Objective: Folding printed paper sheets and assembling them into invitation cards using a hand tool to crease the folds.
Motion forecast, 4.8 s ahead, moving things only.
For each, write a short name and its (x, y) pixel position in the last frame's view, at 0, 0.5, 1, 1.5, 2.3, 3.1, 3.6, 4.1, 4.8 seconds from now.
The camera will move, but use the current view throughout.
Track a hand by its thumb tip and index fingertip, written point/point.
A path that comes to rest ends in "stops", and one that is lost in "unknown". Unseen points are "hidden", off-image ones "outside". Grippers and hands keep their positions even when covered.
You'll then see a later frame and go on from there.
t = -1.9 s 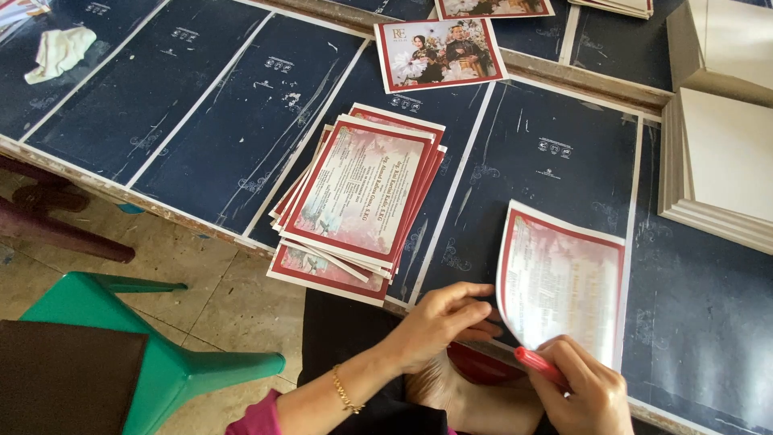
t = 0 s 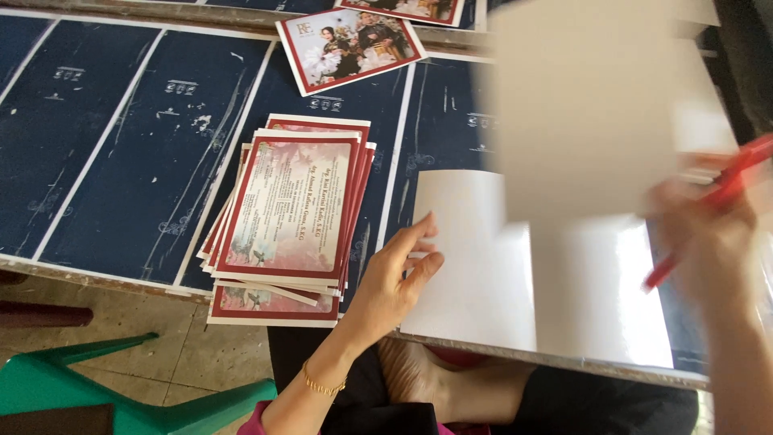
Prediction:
red creasing tool: (707, 208) (587, 314) (588, 319) (590, 316) (601, 353) (588, 322) (501, 282) (535, 279) (580, 261)
red-bordered invitation card: (533, 268) (556, 262) (542, 265) (539, 267) (533, 230) (510, 238) (511, 240) (508, 244) (507, 244)
white insert board: (586, 109) (491, 253) (475, 263) (468, 269) (475, 246) hidden hidden hidden hidden
left hand: (438, 257)/(436, 218) (415, 287)/(418, 246) (416, 289)/(426, 246) (428, 319)/(427, 259) (454, 282)/(461, 243) (455, 301)/(455, 221) (453, 303)/(446, 214) (458, 299)/(453, 238) (456, 286)/(467, 244)
right hand: (670, 185)/(694, 165) (537, 311)/(555, 308) (537, 318)/(540, 291) (540, 313)/(531, 286) (571, 332)/(545, 306) (525, 311)/(525, 277) (472, 268)/(448, 259) (490, 259)/(483, 266) (540, 238)/(530, 241)

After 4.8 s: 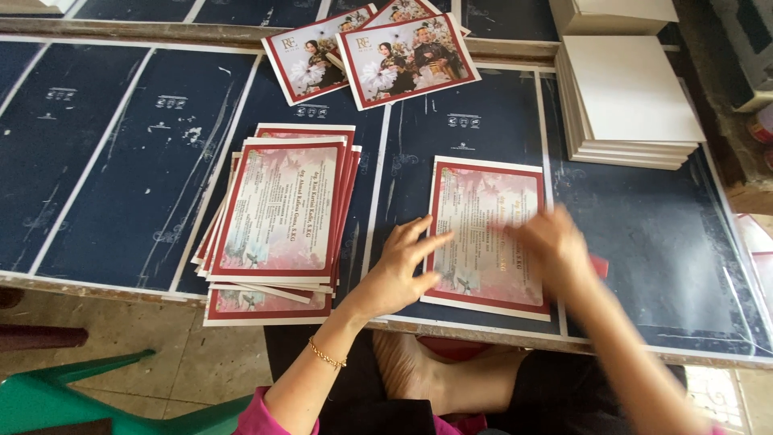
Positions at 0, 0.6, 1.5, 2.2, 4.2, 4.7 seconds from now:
red creasing tool: (556, 248) (600, 290) (606, 279) (522, 346) (637, 269) (579, 298)
red-bordered invitation card: (488, 237) (329, 186) (285, 208) stops
red-bordered invitation card: (408, 59) (408, 59) (430, 64) (499, 225) (511, 261) (545, 255)
white insert board: (632, 89) (632, 89) (632, 89) (632, 89) (573, 114) (472, 234)
left hand: (440, 279)/(449, 237) (278, 204)/(273, 176) (377, 92)/(386, 103) (458, 276)/(466, 283) (414, 253)/(411, 213) (409, 277)/(407, 239)
right hand: (518, 228)/(509, 232) (576, 274)/(565, 264) (578, 259)/(574, 247) (498, 312)/(480, 295) (600, 235)/(630, 195) (528, 293)/(548, 293)

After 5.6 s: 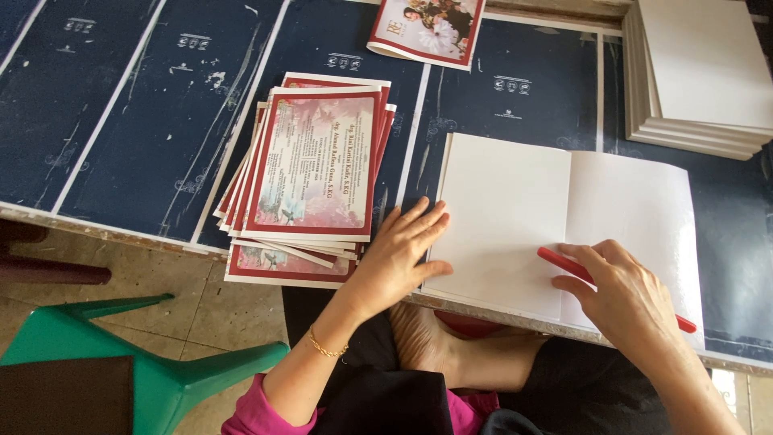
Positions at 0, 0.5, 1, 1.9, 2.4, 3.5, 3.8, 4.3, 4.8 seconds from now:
red creasing tool: (616, 289) (619, 288) (681, 381) (591, 281) (588, 280) (511, 191) (530, 193) (598, 165) (561, 309)
red-bordered invitation card: (568, 238) (567, 240) (572, 251) (516, 210) (517, 209) (516, 214) (514, 219) (518, 218) (518, 213)
white insert board: (499, 224) (498, 229) (497, 241) hidden hidden hidden hidden hidden hidden
left hand: (447, 264)/(449, 216) (451, 277)/(448, 219) (449, 275)/(450, 226) (460, 258)/(457, 180) (458, 260)/(462, 183) (460, 264)/(451, 183) (464, 263)/(465, 206) (464, 261)/(466, 209) (463, 215)/(447, 169)
right hand: (559, 279)/(556, 251) (568, 277)/(559, 252) (635, 367)/(623, 382) (523, 272)/(531, 227) (516, 274)/(527, 227) (473, 174)/(466, 179) (492, 173)/(480, 172) (561, 147)/(552, 142) (534, 297)/(503, 281)

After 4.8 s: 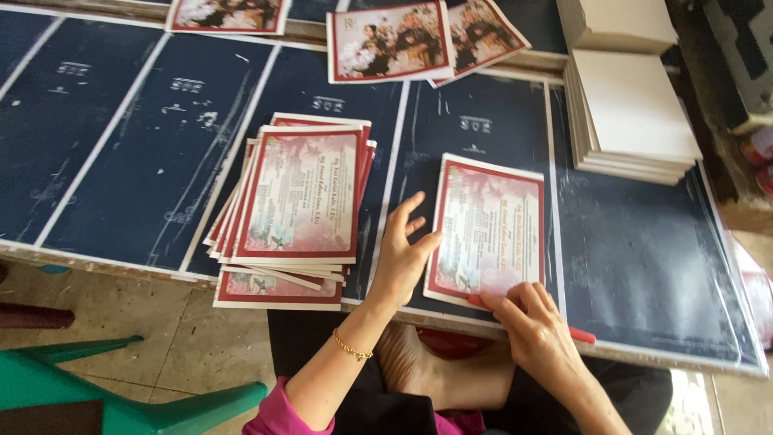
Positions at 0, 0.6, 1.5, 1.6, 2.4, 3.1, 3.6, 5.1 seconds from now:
red creasing tool: (531, 318) (614, 261) (612, 262) (613, 260) (609, 260) (569, 324) (508, 344) (702, 128)
red-bordered invitation card: (488, 234) (325, 203) (328, 196) stops
red-bordered invitation card: (390, 43) (390, 43) (363, 58) (360, 59) (356, 58) (505, 259) (512, 263) (532, 253)
left hand: (440, 236)/(424, 197) (307, 168)/(307, 139) (352, 73)/(312, 48) (343, 75)/(311, 60) (329, 83)/(312, 76) (478, 346)/(491, 317) (402, 277)/(404, 256) (421, 281)/(439, 262)
right hand: (507, 309)/(479, 296) (587, 242)/(578, 227) (584, 240)/(578, 222) (584, 240)/(578, 222) (582, 239)/(578, 221) (531, 306)/(536, 274) (480, 334)/(481, 336) (667, 136)/(715, 116)

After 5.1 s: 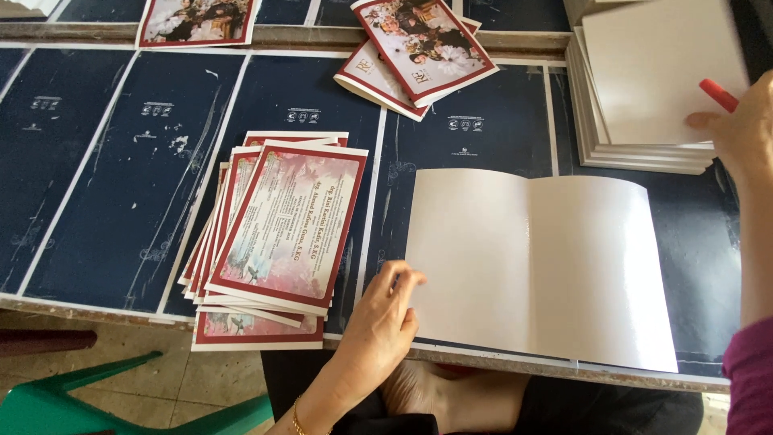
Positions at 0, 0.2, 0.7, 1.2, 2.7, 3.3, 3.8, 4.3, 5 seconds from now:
red creasing tool: (731, 103) (757, 114) (593, 321) (586, 319) (586, 337) (584, 331) (584, 333) (507, 240) (582, 246)
red-bordered invitation card: (531, 266) (532, 263) (554, 263) (554, 263) (515, 243) (498, 251) (496, 252) (496, 257) (502, 259)
white insert board: (664, 73) (672, 77) (483, 246) (468, 256) (450, 259) hidden hidden hidden hidden
left hand: (404, 310)/(422, 289) (408, 300)/(427, 290) (405, 294)/(409, 259) (402, 295)/(400, 258) (432, 277)/(439, 243) (440, 319)/(435, 234) (439, 321)/(436, 236) (441, 325)/(438, 237) (441, 318)/(445, 263)
right hand: (689, 114)/(746, 87) (716, 121)/(736, 116) (533, 313)/(546, 292) (529, 312)/(540, 296) (536, 320)/(536, 274) (516, 319)/(518, 274) (512, 322)/(517, 276) (467, 220)/(454, 222) (544, 220)/(526, 214)

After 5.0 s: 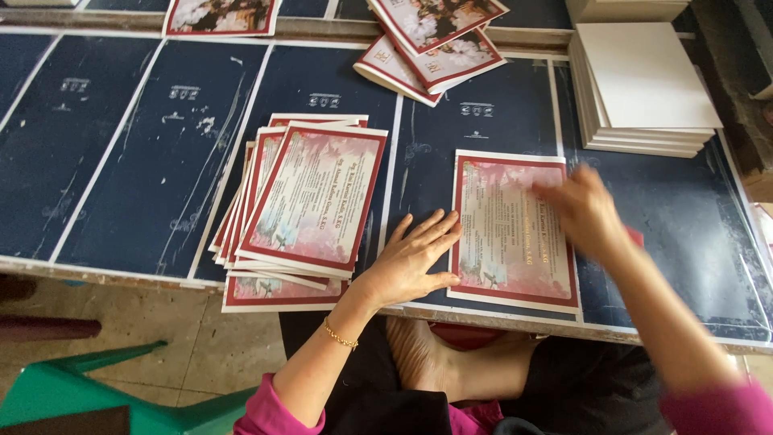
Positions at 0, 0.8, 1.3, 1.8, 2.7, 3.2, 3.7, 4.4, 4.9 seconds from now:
red creasing tool: (588, 217) (592, 314) (645, 271) (646, 269) (500, 319) (512, 345) (667, 308) (718, 100) (720, 106)
red-bordered invitation card: (513, 231) (489, 210) (320, 194) stops
red-bordered invitation card: (396, 70) (396, 70) (396, 70) (406, 69) (503, 233) (503, 255) (529, 258) (559, 241) (546, 242)
red-bordered invitation card: (459, 60) (459, 60) (459, 60) (459, 60) (379, 80) (372, 91) stops
left hand: (459, 281)/(461, 232) (424, 224)/(427, 196) (330, 122)/(324, 99) (373, 63)/(347, 38) (437, 280)/(452, 267) (414, 316)/(423, 291) (429, 289)/(429, 259) (429, 269)/(444, 240) (420, 270)/(436, 237)
right hand: (553, 195)/(535, 190) (559, 297)/(529, 274) (614, 243)/(606, 220) (615, 241)/(608, 220) (466, 312)/(457, 288) (477, 335)/(477, 332) (636, 297)/(646, 289) (665, 116)/(719, 119) (677, 122)/(719, 109)

